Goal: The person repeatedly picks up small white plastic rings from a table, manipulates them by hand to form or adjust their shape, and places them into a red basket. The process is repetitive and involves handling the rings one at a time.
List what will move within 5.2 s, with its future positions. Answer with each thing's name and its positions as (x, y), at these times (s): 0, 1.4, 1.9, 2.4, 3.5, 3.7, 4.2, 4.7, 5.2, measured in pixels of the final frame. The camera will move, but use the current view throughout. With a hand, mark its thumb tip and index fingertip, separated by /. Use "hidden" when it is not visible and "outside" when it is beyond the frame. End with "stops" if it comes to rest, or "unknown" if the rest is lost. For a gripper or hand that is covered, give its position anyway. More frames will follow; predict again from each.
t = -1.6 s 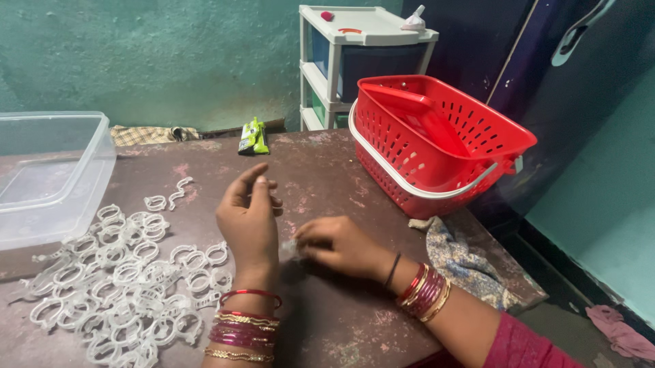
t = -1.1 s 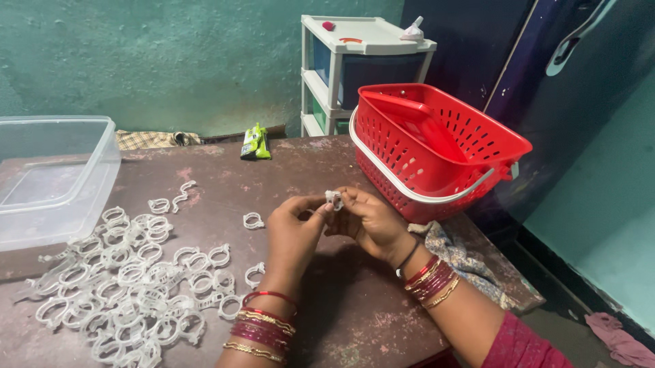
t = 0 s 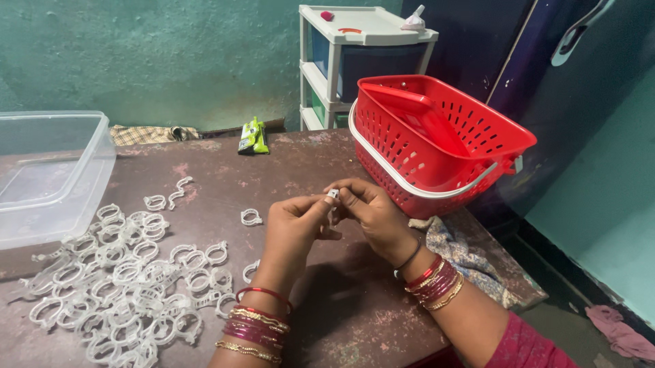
small white plastic ring: (333, 197) (350, 198) (341, 195) (336, 191) (340, 194) (327, 202) (329, 198) (335, 198) (336, 201)
left hand: (328, 198)/(339, 203) (347, 204)/(360, 216) (336, 198)/(348, 217) (338, 202)/(348, 200) (327, 195)/(330, 174) (318, 193)/(321, 186) (321, 196)/(316, 193) (325, 198)/(328, 182) (327, 197)/(330, 192)
right hand: (345, 192)/(329, 194) (355, 193)/(346, 187) (351, 187)/(333, 192) (344, 200)/(329, 173) (356, 194)/(342, 171) (351, 197)/(337, 195) (341, 197)/(324, 195) (349, 198)/(332, 198) (348, 198)/(332, 200)

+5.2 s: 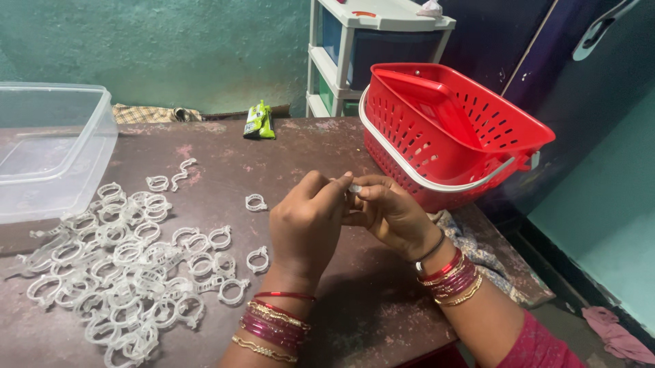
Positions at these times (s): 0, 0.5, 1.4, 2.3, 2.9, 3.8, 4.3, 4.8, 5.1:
small white plastic ring: (353, 190) (347, 187) (350, 186) (336, 187) (337, 181) (483, 123) hidden hidden hidden
bunch of white plastic rings: (142, 275) (142, 275) (142, 275) (142, 275) (142, 275) (142, 275) (142, 275) (155, 272) (195, 261)
left hand: (345, 185)/(349, 180) (322, 176)/(323, 161) (334, 194)/(348, 173) (331, 187)/(330, 177) (331, 185)/(328, 177) (275, 157)/(292, 182) (281, 157)/(299, 175) (165, 248)/(107, 234) (218, 248)/(173, 223)
right hand: (365, 188)/(347, 189) (362, 184)/(347, 187) (363, 179)/(352, 187) (351, 189)/(343, 195) (346, 191)/(339, 193) (469, 131)/(478, 140) (478, 136)/(476, 143) (358, 196)/(359, 185) (325, 215)/(319, 191)

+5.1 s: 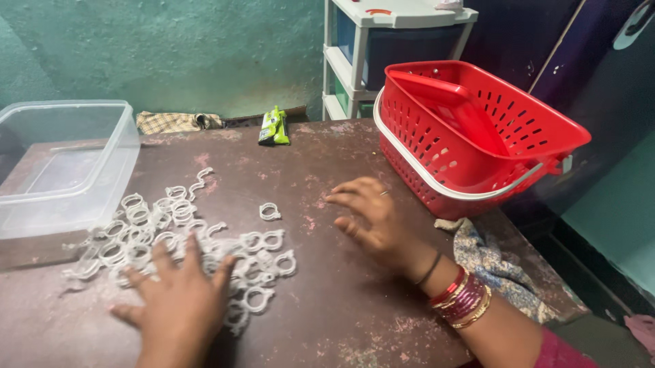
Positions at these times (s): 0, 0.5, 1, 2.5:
bunch of white plastic rings: (208, 270) (302, 228) (314, 234) (323, 237)
left hand: (230, 256)/(188, 232) (311, 223)/(289, 198) (300, 213)/(300, 200) (320, 234)/(321, 215)
right hand: (335, 224)/(329, 199) (336, 249)/(325, 209) (345, 218)/(335, 203) (354, 224)/(343, 215)

